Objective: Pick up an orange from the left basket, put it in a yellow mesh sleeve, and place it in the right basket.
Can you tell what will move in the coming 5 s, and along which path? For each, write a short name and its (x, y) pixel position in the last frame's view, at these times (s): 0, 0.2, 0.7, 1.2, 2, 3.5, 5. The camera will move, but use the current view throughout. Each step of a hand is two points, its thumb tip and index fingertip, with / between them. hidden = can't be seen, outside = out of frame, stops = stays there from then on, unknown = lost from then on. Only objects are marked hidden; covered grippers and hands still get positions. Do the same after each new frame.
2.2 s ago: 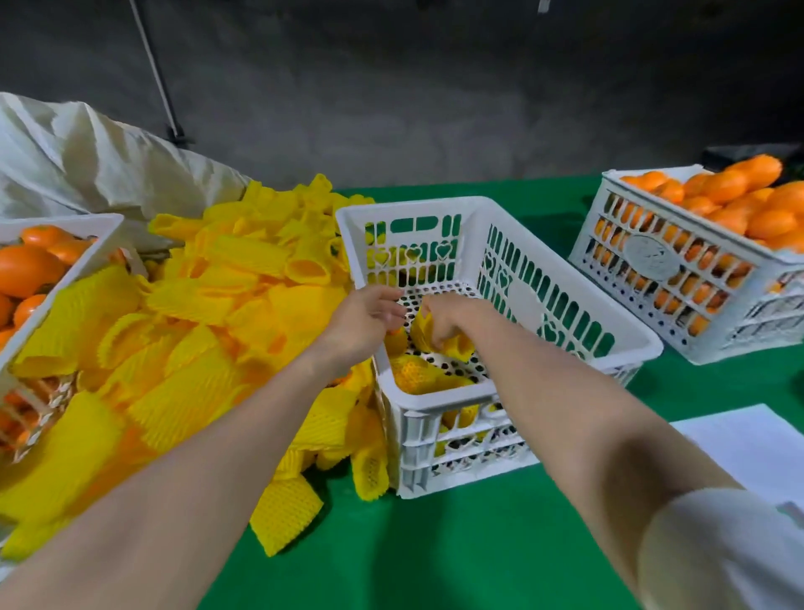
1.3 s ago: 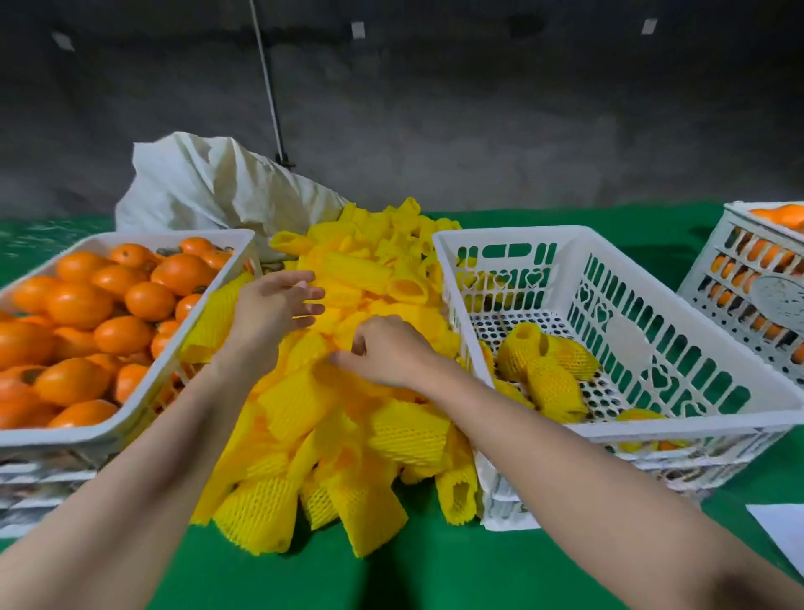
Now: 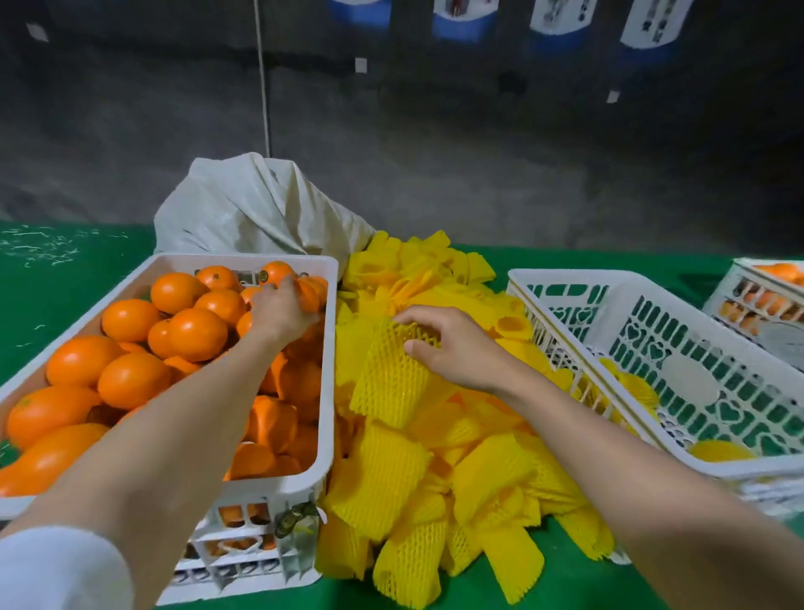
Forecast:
orange: (301, 296) (300, 285) (465, 307) (529, 345) (560, 373) (570, 374) (660, 346)
yellow mesh sleeve: (392, 372) (421, 379) (483, 379) (547, 405) (541, 387) (551, 373) (645, 345)
left hand: (315, 315)/(290, 278) (319, 295)/(288, 267) (439, 287)/(457, 301) (507, 345)/(475, 321) (465, 332)/(510, 343) (477, 316)/(483, 359) (551, 277)/(535, 276)
right hand: (402, 340)/(389, 320) (443, 355)/(434, 354) (488, 349)/(480, 347) (518, 361)/(516, 363) (532, 325)/(552, 359) (522, 328)/(501, 337) (563, 359)/(573, 312)

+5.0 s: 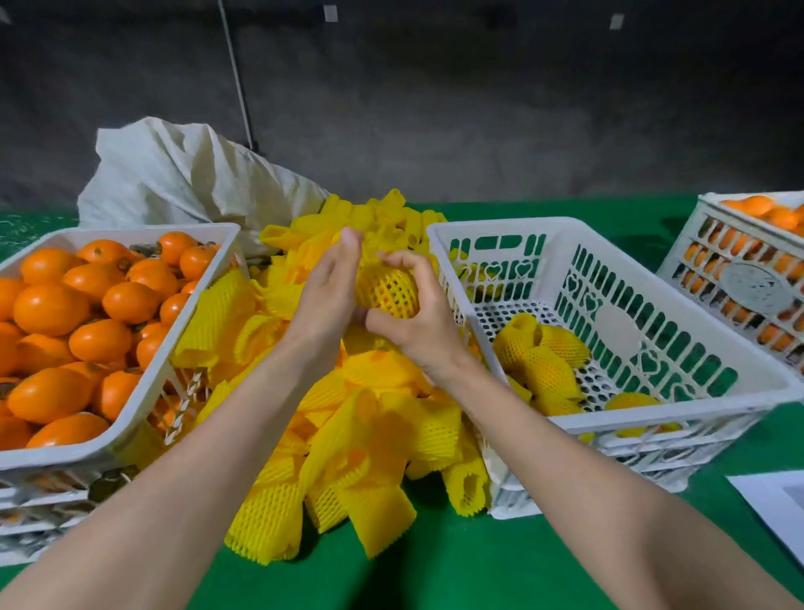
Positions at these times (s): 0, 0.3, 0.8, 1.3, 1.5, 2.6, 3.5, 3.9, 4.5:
orange: (388, 293) (543, 243) (530, 358) (517, 356) stops
yellow mesh sleeve: (387, 293) (536, 246) (530, 358) (517, 356) stops
orange: (50, 308) (50, 308) (50, 308) (50, 308) (50, 308) (75, 304) (283, 267) (301, 287) (314, 310)
yellow mesh sleeve: (214, 319) (214, 319) (214, 319) (214, 319) (214, 319) (214, 319) (311, 331) (331, 373) (360, 380)
left hand: (346, 225)/(362, 226) (466, 283)/(475, 272) (486, 302)/(496, 296) (474, 300)/(494, 285) (410, 269)/(423, 263) (84, 316)/(27, 292) (249, 249)/(275, 265) (264, 271)/(294, 285) (304, 306)/(321, 310)
right hand: (360, 314)/(379, 262) (501, 243)/(532, 217) (497, 358)/(493, 334) (483, 281)/(474, 271) (424, 258)/(422, 255) (209, 364)/(217, 299) (305, 363)/(310, 358) (320, 288)/(311, 314) (316, 318)/(311, 327)

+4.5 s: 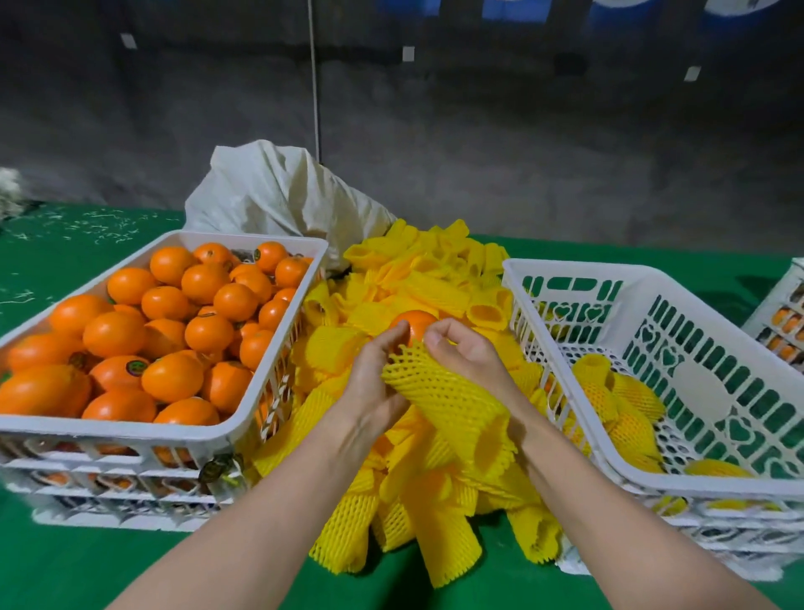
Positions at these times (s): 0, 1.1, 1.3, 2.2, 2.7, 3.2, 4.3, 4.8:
orange: (413, 331) (435, 355) (430, 352) (428, 360) (433, 351) (433, 351) (598, 317) hidden
yellow mesh sleeve: (452, 405) (440, 358) (438, 357) (427, 363) (432, 348) (431, 347) (594, 317) hidden
left hand: (407, 326)/(429, 333) (408, 313)/(437, 323) (410, 308)/(435, 307) (383, 323)/(407, 346) (399, 303)/(434, 337) (433, 300)/(447, 322) (574, 335)/(580, 329) (562, 345)/(571, 329)
right hand: (425, 340)/(424, 348) (467, 291)/(472, 336) (464, 315)/(436, 335) (450, 328)/(438, 318) (457, 314)/(443, 317) (449, 328)/(459, 300) (584, 327)/(614, 295) unknown

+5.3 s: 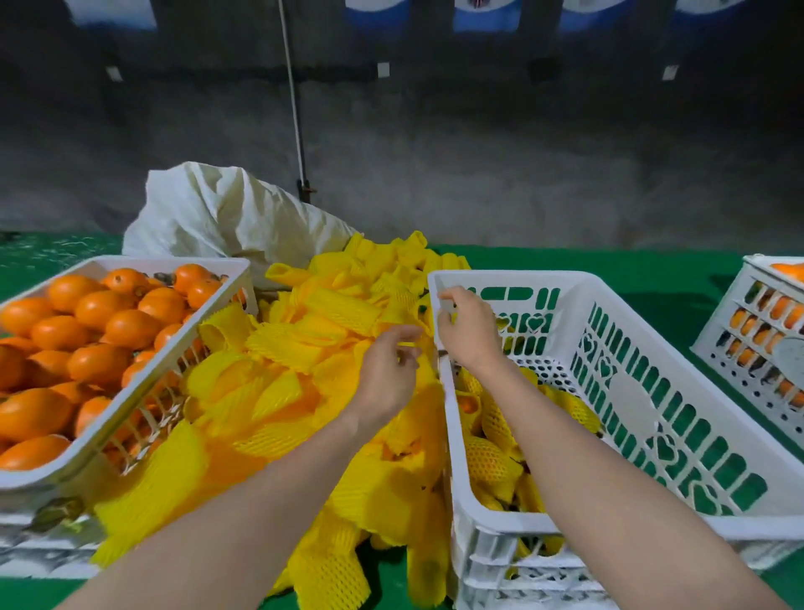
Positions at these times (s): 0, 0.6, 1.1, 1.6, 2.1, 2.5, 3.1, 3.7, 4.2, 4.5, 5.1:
orange: (137, 379) (137, 379) (137, 379) (137, 379) (137, 379) (137, 379) (137, 379) (108, 332) (190, 321) (213, 351) (237, 376)
yellow mesh sleeve: hidden hidden (234, 359) (174, 350) (183, 343) (202, 336) (181, 364) (171, 377) (225, 403) (258, 387) (255, 380)
left hand: (404, 350)/(420, 331) (263, 368)/(274, 348) (227, 358)/(209, 355) (191, 361)/(169, 340) (191, 364)/(166, 355) (178, 349)/(188, 328) (106, 343)/(107, 332) (137, 343)/(136, 302) (205, 324)/(216, 298) (214, 331)/(265, 324) (219, 321)/(273, 333)
right hand: (441, 308)/(439, 292) (359, 376)/(345, 362) (265, 328)/(259, 314) (176, 348)/(191, 340) (190, 333)/(204, 349) (205, 305)/(240, 292) (200, 321)/(206, 317) (189, 318)/(169, 326) (208, 333)/(195, 342) (274, 324)/(266, 342) (296, 330)/(286, 347)

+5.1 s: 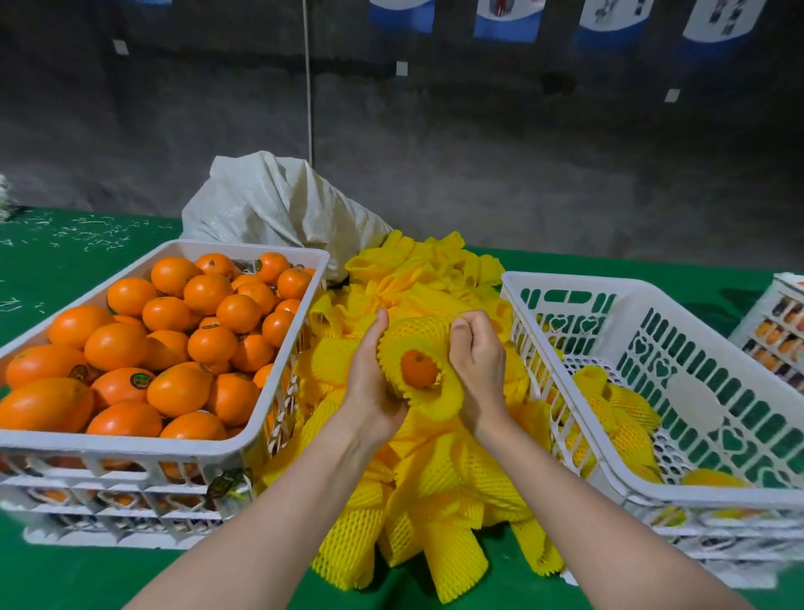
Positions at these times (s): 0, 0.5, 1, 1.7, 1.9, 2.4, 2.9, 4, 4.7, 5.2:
orange: (416, 360) (405, 355) (417, 351) (420, 352) (419, 360) (433, 359) (583, 315) (595, 356) stops
yellow mesh sleeve: (421, 365) (406, 355) (415, 353) (417, 357) (417, 359) (431, 359) (580, 315) (595, 356) stops
left hand: (388, 309)/(436, 323) (383, 302)/(417, 317) (385, 301)/(397, 316) (421, 308)/(444, 335) (428, 313)/(439, 341) (419, 309)/(432, 315) (541, 349)/(549, 337) (554, 359)/(559, 341) (364, 395)/(365, 381) (383, 369)/(368, 337)
right hand: (456, 321)/(451, 336) (429, 306)/(399, 310) (435, 313)/(405, 329) (452, 312)/(458, 332) (450, 314)/(454, 334) (423, 356)/(443, 311) (577, 300)/(594, 297) (541, 290)/(546, 283) (383, 385)/(410, 387) (431, 309)/(420, 296)

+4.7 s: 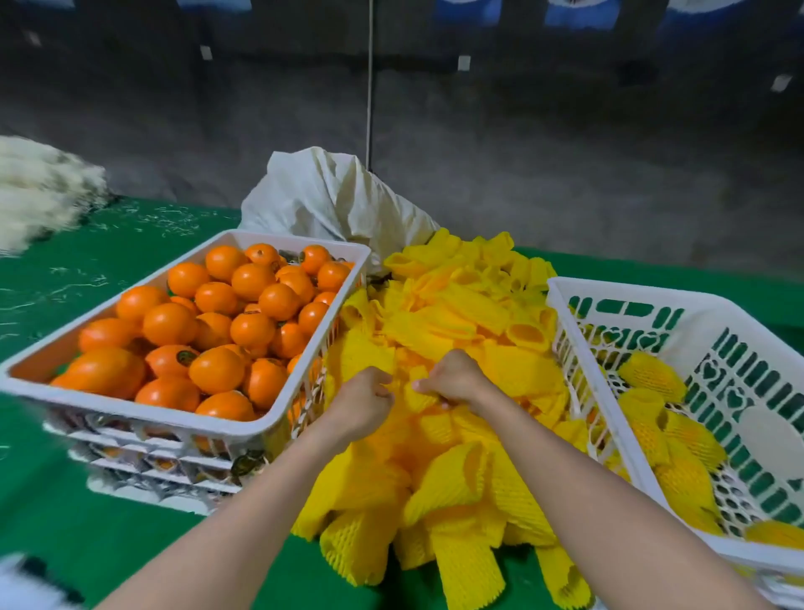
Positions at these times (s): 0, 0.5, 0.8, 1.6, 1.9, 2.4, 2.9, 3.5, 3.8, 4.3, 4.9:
orange: (253, 331) (253, 331) (253, 331) (255, 329) (272, 282) (383, 332) (402, 342) (418, 366) (416, 379) (422, 403) (468, 381)
yellow mesh sleeve: hidden (436, 336) (424, 322) (346, 320) (360, 329) (430, 386) (388, 395) (422, 390) (420, 398) (420, 399) (468, 381)
left hand: (388, 393)/(391, 379) (407, 369)/(395, 335) (416, 313)/(409, 312) (263, 330)/(250, 315) (285, 282)/(286, 256) (394, 326)/(404, 308) (393, 336)/(416, 320) (394, 322)/(430, 348) (384, 328)/(373, 373) (409, 339)/(402, 384) (462, 346)/(465, 348)
right hand: (409, 385)/(435, 390) (461, 311)/(450, 297) (431, 301)/(442, 288) (361, 281)/(357, 288) (376, 289)/(359, 280) (422, 345)/(414, 351) (413, 364)/(413, 361) (457, 349)/(438, 369) (443, 348)/(406, 357) (441, 366)/(419, 379) (454, 379)/(478, 346)

